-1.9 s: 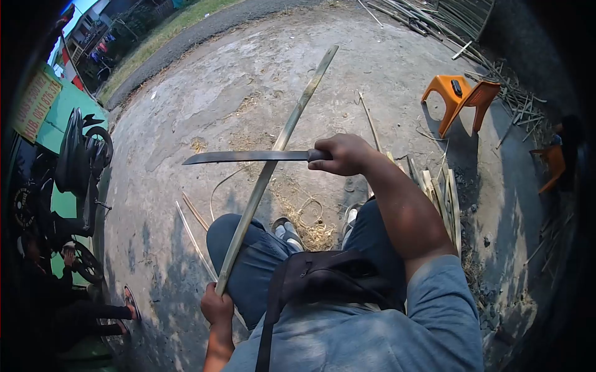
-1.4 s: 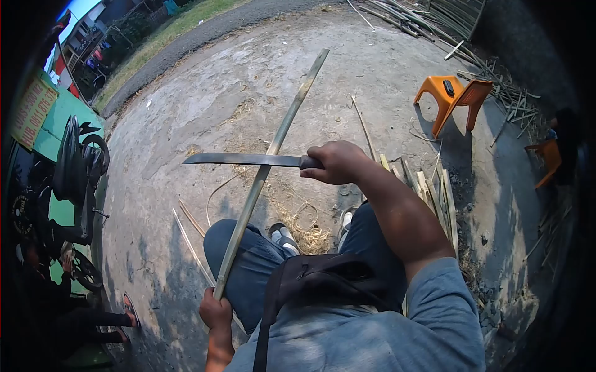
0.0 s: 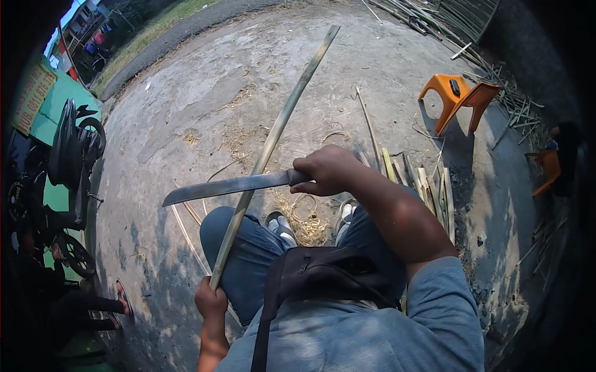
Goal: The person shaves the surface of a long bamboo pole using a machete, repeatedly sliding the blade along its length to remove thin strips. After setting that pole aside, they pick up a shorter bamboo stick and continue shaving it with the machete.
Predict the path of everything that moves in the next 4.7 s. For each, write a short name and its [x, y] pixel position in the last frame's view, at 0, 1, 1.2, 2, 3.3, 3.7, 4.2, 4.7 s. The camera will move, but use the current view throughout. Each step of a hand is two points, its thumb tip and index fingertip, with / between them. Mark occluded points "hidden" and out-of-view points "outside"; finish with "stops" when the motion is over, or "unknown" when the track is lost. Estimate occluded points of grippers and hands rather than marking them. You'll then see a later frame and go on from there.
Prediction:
machete: [238, 184] [280, 91] [252, 131] [239, 188] [244, 172] [281, 89] [252, 138] [241, 200]
right hand: [295, 191]/[307, 176] [316, 133]/[325, 135] [306, 161]/[319, 153] [303, 187]/[309, 173] [315, 177]/[313, 171] [325, 140]/[327, 135] [321, 157]/[323, 150] [309, 183]/[308, 178]

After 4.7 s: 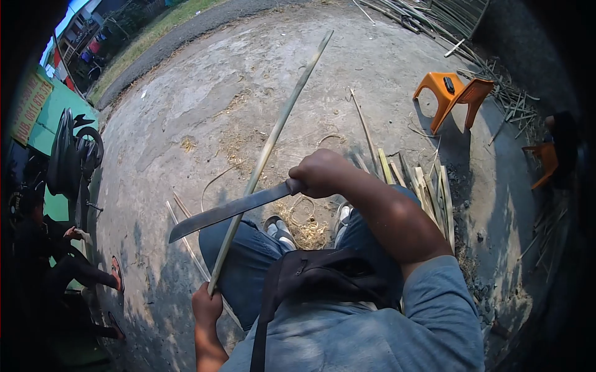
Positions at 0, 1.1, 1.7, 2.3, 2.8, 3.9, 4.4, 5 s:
long bamboo strip: [264, 158] [262, 161] [268, 167] stops
machete: [237, 206] [278, 89] [298, 87] [267, 144] [265, 136] [260, 140] [257, 161] [262, 147]
left hand: [215, 288]/[214, 288] [215, 292]/[211, 285] [212, 291]/[207, 283] stops
right hand: [304, 187]/[303, 182] [324, 138]/[327, 137] [336, 137]/[341, 134] [334, 160]/[332, 155] [333, 156]/[329, 152] [331, 154]/[328, 152] [329, 165]/[322, 161] [332, 160]/[328, 156]

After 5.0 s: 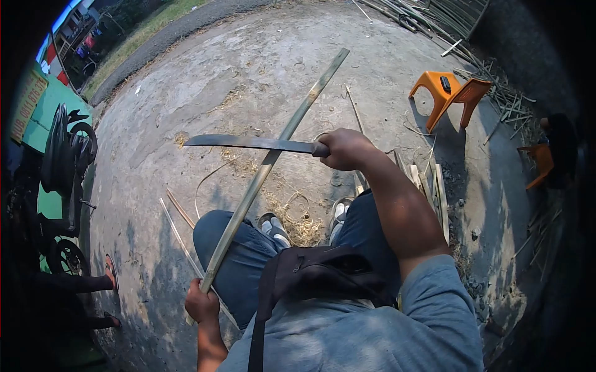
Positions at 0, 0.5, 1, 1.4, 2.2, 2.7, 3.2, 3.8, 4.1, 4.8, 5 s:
long bamboo strip: [265, 166] [265, 164] [266, 169] [265, 161] [261, 156] stops
machete: [258, 143] [276, 106] [293, 94] [256, 134] [276, 89] [243, 161] [247, 140] [261, 116] [257, 119] [254, 120] [279, 86]
right hand: [329, 156]/[325, 153] [329, 148]/[331, 141] [332, 139]/[335, 132] [323, 157]/[325, 148] [327, 136]/[329, 129] [316, 163]/[315, 157] [315, 164]/[315, 155] [318, 154]/[319, 145] [319, 150]/[320, 144] [316, 150]/[318, 144] [323, 137]/[327, 130]

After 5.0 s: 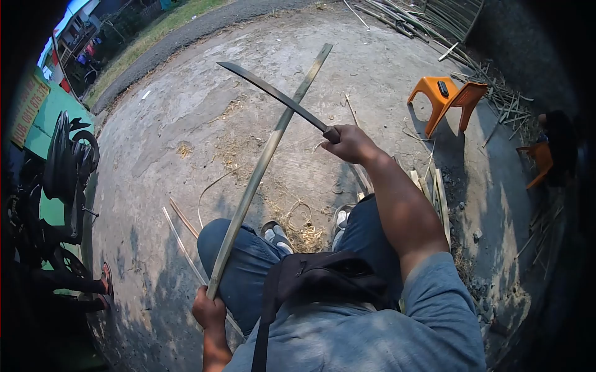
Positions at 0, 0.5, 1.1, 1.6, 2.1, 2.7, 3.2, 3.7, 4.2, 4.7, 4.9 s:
long bamboo strip: [262, 166] [261, 170] [261, 170] [264, 173] [262, 173] [268, 179] [273, 179] [269, 179] [270, 178] [269, 178] [270, 173]
machete: [280, 97] [275, 122] [265, 137] [273, 133] [269, 134] [268, 153] [279, 135] [271, 139] [277, 129] [276, 126] [266, 143]
right hand: [324, 146]/[328, 139] [319, 155]/[327, 147] [311, 152]/[329, 152] [314, 153]/[329, 150] [309, 153]/[325, 151] [304, 167]/[318, 161] [312, 153]/[327, 151] [304, 158]/[320, 155] [310, 149]/[326, 150] [312, 146]/[330, 145] [307, 162]/[323, 154]

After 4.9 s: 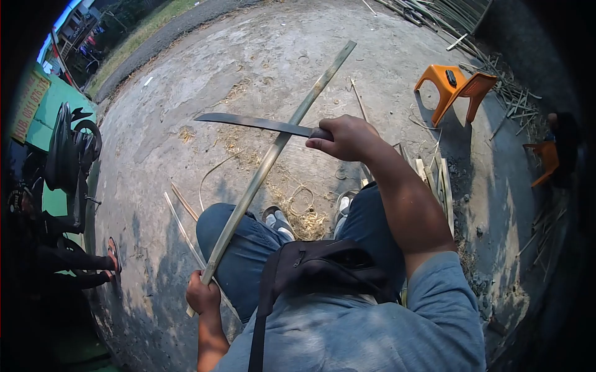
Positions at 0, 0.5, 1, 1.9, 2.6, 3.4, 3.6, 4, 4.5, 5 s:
long bamboo strip: [271, 156] [272, 157] [271, 158] [270, 150] [268, 150] [269, 149] [268, 143] [268, 147] [265, 142] [263, 141]
machete: [266, 125] [278, 106] [295, 83] [284, 97] [297, 73] [308, 64] [268, 112] [297, 66] [257, 135] [258, 126]
right hand: [308, 144]/[325, 137] [315, 132]/[334, 131] [328, 114]/[345, 119] [333, 122]/[346, 124] [335, 106]/[350, 111] [339, 103]/[352, 111] [319, 137]/[334, 130] [336, 107]/[348, 113] [312, 146]/[327, 137] [312, 147]/[328, 136]

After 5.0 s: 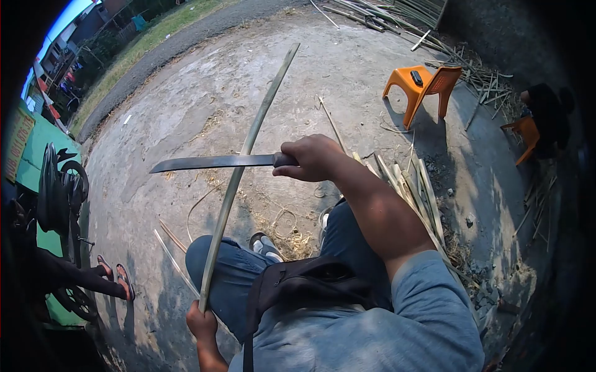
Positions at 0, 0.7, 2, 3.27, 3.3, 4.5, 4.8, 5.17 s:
machete: [225, 161] [224, 163] [228, 176] [228, 166] [228, 174] [234, 158] [241, 138] [234, 172]
right hand: [277, 174]/[292, 161] [289, 170]/[296, 159] [292, 180]/[290, 170] [299, 169]/[293, 164] [297, 173]/[293, 168] [306, 166]/[301, 162] [309, 155]/[302, 150] [306, 170]/[298, 166]

